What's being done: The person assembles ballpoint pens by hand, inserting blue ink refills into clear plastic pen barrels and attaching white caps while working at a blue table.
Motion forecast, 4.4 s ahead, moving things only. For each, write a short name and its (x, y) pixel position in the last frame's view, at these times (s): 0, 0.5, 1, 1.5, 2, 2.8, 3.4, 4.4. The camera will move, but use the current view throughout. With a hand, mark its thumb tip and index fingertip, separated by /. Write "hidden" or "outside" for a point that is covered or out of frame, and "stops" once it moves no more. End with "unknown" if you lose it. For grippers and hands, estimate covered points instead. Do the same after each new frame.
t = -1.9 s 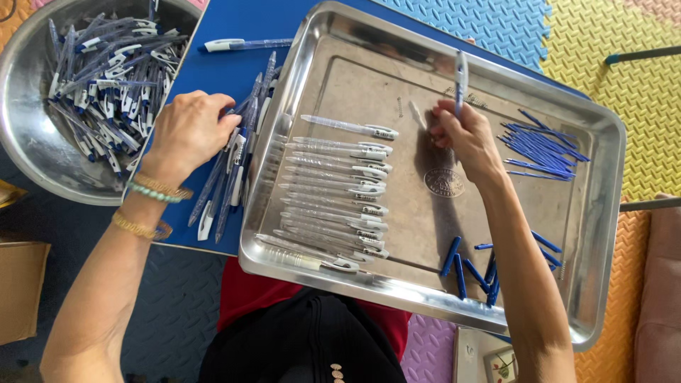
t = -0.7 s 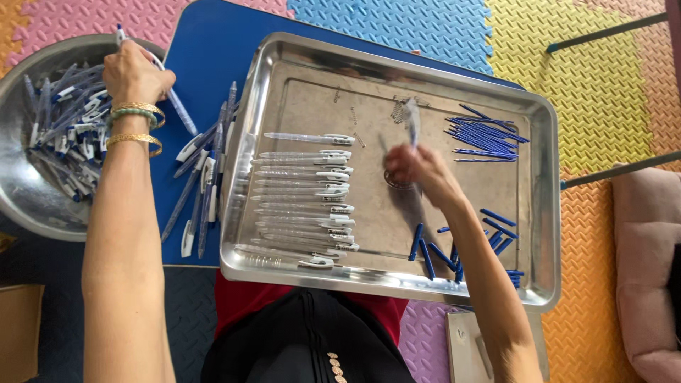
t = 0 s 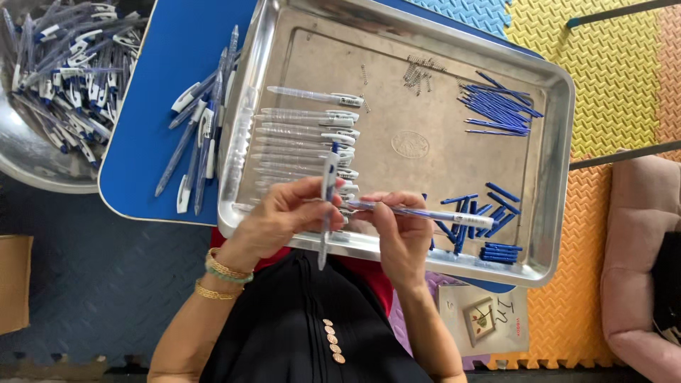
clear pen with white clip and blue button: (420, 213) (421, 227) (413, 272) (413, 172) (440, 143) (498, 182) (536, 115) (463, 119)
clear pen with white clip: (328, 204) (339, 222) (339, 224) (337, 236) (332, 262) (331, 255) (323, 237) (308, 146)
thin blue ink refill: hidden hidden hidden hidden (356, 230) (382, 195) (480, 127) (478, 127)
blue pen plunger: hidden hidden hidden (378, 184) (400, 181) (458, 186) (454, 173) (454, 173)
left hand: (331, 206)/(342, 183) (344, 224)/(358, 197) (346, 221)/(352, 196) (345, 235)/(361, 208) (338, 263)/(361, 213) (340, 250)/(365, 204) (339, 228)/(360, 186) (322, 153)/(329, 146)
right hand: (377, 205)/(386, 201) (370, 211)/(383, 209) (352, 222)/(357, 230) (379, 189)/(366, 175) (423, 155)/(414, 163) (480, 191)/(487, 181) (514, 109)/(499, 118) (470, 131)/(466, 123)

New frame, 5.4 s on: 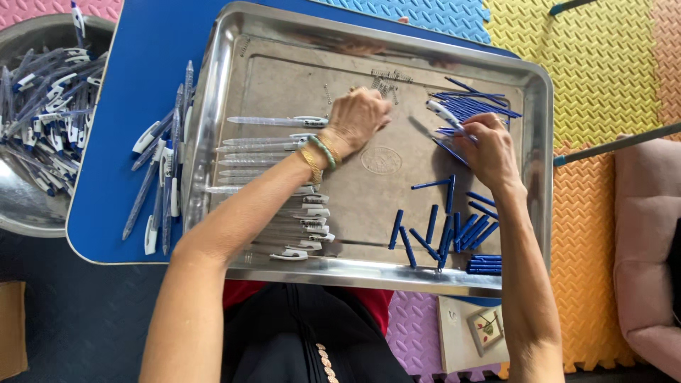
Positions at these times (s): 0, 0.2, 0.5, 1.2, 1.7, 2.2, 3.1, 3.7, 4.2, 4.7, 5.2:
clear pen with white clip and blue button: (452, 120) (483, 115) (517, 142) (485, 171) (424, 203) (330, 217) (412, 214) (410, 221) (411, 227) (390, 279) (389, 143)
clear pen with white clip: (162, 126) (162, 126) (162, 126) (96, 105) (287, 182) (315, 185) (323, 227) (327, 229) (323, 235) stops
left hand: (384, 121)/(384, 115) (335, 61)/(340, 64) (142, 111)/(138, 125) (104, 108)/(96, 93) (279, 195)/(266, 174) (317, 183)/(323, 162) (320, 220)/(340, 194) (327, 234)/(342, 192) (328, 234)/(339, 193) (333, 227)/(342, 191) (335, 238)/(350, 200)
right hand: (457, 139)/(457, 134) (473, 131)/(481, 132) (501, 141)/(471, 158) (474, 167)/(444, 179) (391, 183)/(375, 165) (326, 227)/(328, 208) (346, 203)/(356, 197) (345, 213)/(356, 209) (340, 216)/(353, 216) (331, 226)/(339, 234) (355, 174)/(352, 180)

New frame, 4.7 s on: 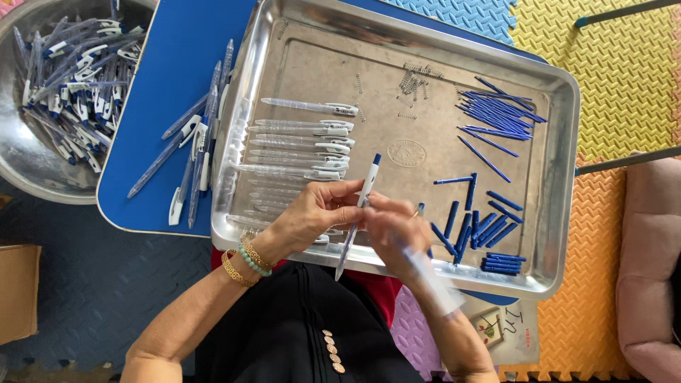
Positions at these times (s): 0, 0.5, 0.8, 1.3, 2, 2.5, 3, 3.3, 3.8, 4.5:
clear pen with white clip and blue button: (420, 266) (429, 135) (486, 101) (511, 135) (482, 113) (508, 108) (567, 105) (563, 139) (530, 153) (450, 177)
clear pen with white clip: (358, 217) (358, 221) (345, 237) (339, 231) (356, 221) (366, 160) (291, 173) (290, 179) (290, 179) hidden
clear pen with white clip: (193, 112) (193, 112) (193, 112) (193, 112) (193, 112) (193, 112) (193, 112) (193, 109) (194, 104) (277, 151)
thin blue ink refill: hidden hidden (404, 177) (401, 172) (424, 163) (458, 130) (511, 134) (491, 139) stops
blue pen plunger: hidden (397, 173) (434, 150) (487, 174) hidden hidden hidden hidden hidden hidden
left hand: (368, 212)/(376, 179) (368, 223)/(383, 188) (358, 236)/(378, 192) (356, 227)/(381, 180) (378, 217)/(402, 175) (388, 152)/(399, 136) (299, 176)/(313, 172) (206, 85)/(215, 72) (200, 115)/(191, 95) (280, 159)/(291, 139)
right hand: (365, 211)/(374, 219) (393, 163)/(388, 169) (460, 121)/(450, 134) (495, 151)/(497, 169) (447, 135)/(440, 146) (479, 114)/(468, 123) (534, 112)/(520, 120) (542, 145)/(540, 146) (522, 144)/(490, 160) (381, 177)/(391, 169)

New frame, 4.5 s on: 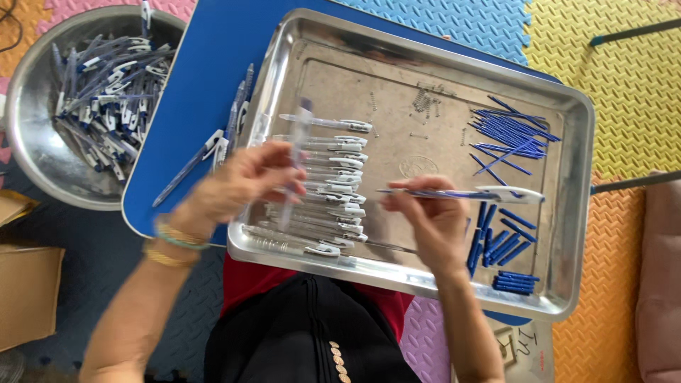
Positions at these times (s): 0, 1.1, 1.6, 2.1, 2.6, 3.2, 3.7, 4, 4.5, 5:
clear pen with white clip and blue button: (463, 195) (411, 265) (454, 131) (461, 117) (468, 117) (573, 121) (627, 134) (595, 136) (577, 180) (599, 201)
clear pen with white clip: (295, 165) (360, 202) (373, 214) (374, 204) (376, 200) (361, 219) (336, 201) (407, 179) (386, 132) (436, 153)
thin blue ink refill: hidden hidden hidden hidden hidden (430, 181) (431, 179) (431, 179) (432, 142) (475, 166)
blue pen plunger: hidden hidden hidden (418, 163) (426, 161) (480, 158) (529, 154) (501, 160) (524, 213) (528, 229)
left hand: (297, 173)/(308, 154) (361, 207)/(372, 172) (373, 222)/(394, 193) (375, 210)/(394, 182) (379, 202)/(396, 180) (370, 218)/(389, 203) (353, 210)/(368, 204) (430, 195)/(428, 181) (400, 143)/(400, 142) (444, 157)/(440, 161)
right hand: (395, 193)/(405, 185) (367, 203)/(367, 206) (416, 157)/(407, 167) (425, 150)/(412, 160) (436, 145)/(422, 157) (530, 135)/(498, 152) (581, 136)/(555, 150) (551, 143)/(527, 151) (544, 190)/(531, 213) (565, 211)/(548, 221)

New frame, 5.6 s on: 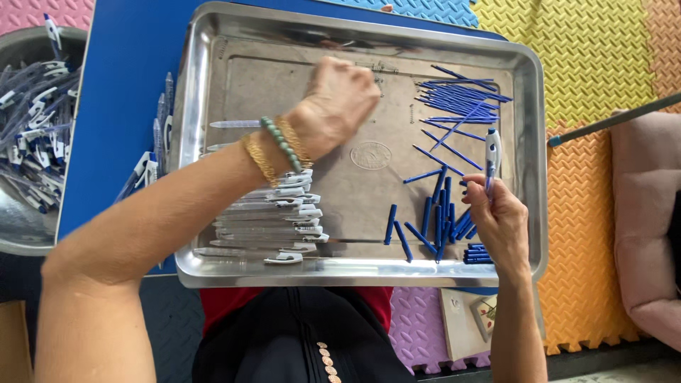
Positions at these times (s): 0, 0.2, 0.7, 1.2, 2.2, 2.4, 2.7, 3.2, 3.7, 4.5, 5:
clear pen with white clip and blue button: (491, 165) (488, 163) (487, 158) (460, 162) (395, 200) (387, 201) (396, 206) (431, 185) (445, 92) (482, 191) (447, 115)
clear pen with white clip: (346, 85) (350, 70) (280, 145) (263, 200) hidden hidden hidden hidden hidden hidden hidden
clear pen with white clip: (128, 188) (128, 188) (128, 188) (127, 194) (297, 210) (300, 211) (305, 212) (307, 218) (310, 229) (298, 119) (316, 113)
blue pen plunger: hidden hidden hidden hidden (308, 150) (315, 153) (321, 154) (340, 168) (384, 157) (462, 226) hidden
left hand: (341, 99)/(344, 107) (357, 96)/(351, 97) (280, 152)/(281, 144) (140, 190)/(140, 175) (303, 211)/(315, 183) (307, 212)/(320, 183) (311, 212)/(323, 183) (316, 218)/(328, 193) (321, 228)/(337, 201) (311, 117)/(326, 125) (333, 122)/(323, 122)
right hand: (470, 187)/(463, 184) (468, 186)/(459, 183) (466, 180)/(457, 182) (439, 180)/(432, 183) (318, 197)/(328, 190) (318, 197)/(326, 191) (321, 199)/(327, 192) (365, 165)/(349, 161) (408, 128)/(394, 145) (473, 215)/(466, 222) (406, 133)/(390, 128)

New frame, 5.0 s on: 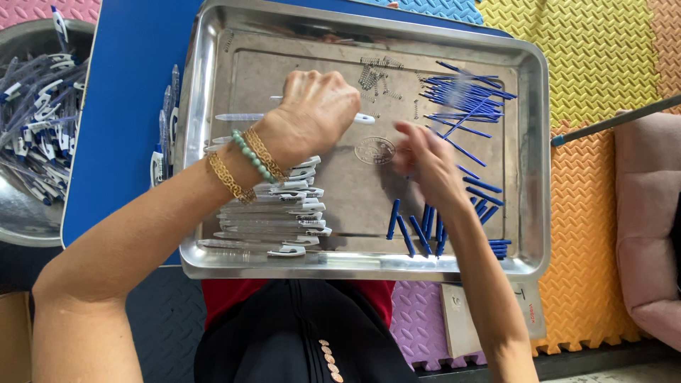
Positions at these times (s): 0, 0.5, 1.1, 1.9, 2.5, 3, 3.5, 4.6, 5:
clear pen with white clip and blue button: (452, 112) (400, 111) (507, 95) (529, 91) (565, 156) (526, 153) (481, 176) (378, 158) (428, 173)
clear pen with white clip: (321, 109) (341, 108) (294, 121) (252, 184) stops
clear pen barrel with white clip: (147, 217) (147, 217) (147, 217) (147, 217) (147, 217) (148, 224) (141, 224) (300, 219) (297, 218)
clear pen with white clip and blue button: (159, 206) (159, 206) (159, 206) (159, 206) (159, 206) (159, 206) (149, 216) (100, 226) (100, 226)
thin blue ink refill: hidden (376, 128) (429, 109) (448, 115) (454, 114) hidden hidden hidden hidden
left hand: (338, 118)/(328, 118) (360, 133)/(349, 114) (292, 118)/(313, 126) (365, 129)/(367, 130) (128, 123)/(132, 129) (158, 183)/(152, 184) (156, 209)/(137, 190) (254, 271)/(274, 230) (290, 219)/(311, 195)
right hand: (410, 129)/(394, 125) (383, 110)/(367, 115) (475, 103)/(460, 108) (489, 102)/(472, 108) (574, 137)/(530, 152) (510, 147)/(473, 162) (460, 167)/(427, 186) (344, 182)/(327, 186) (421, 173)/(367, 181)

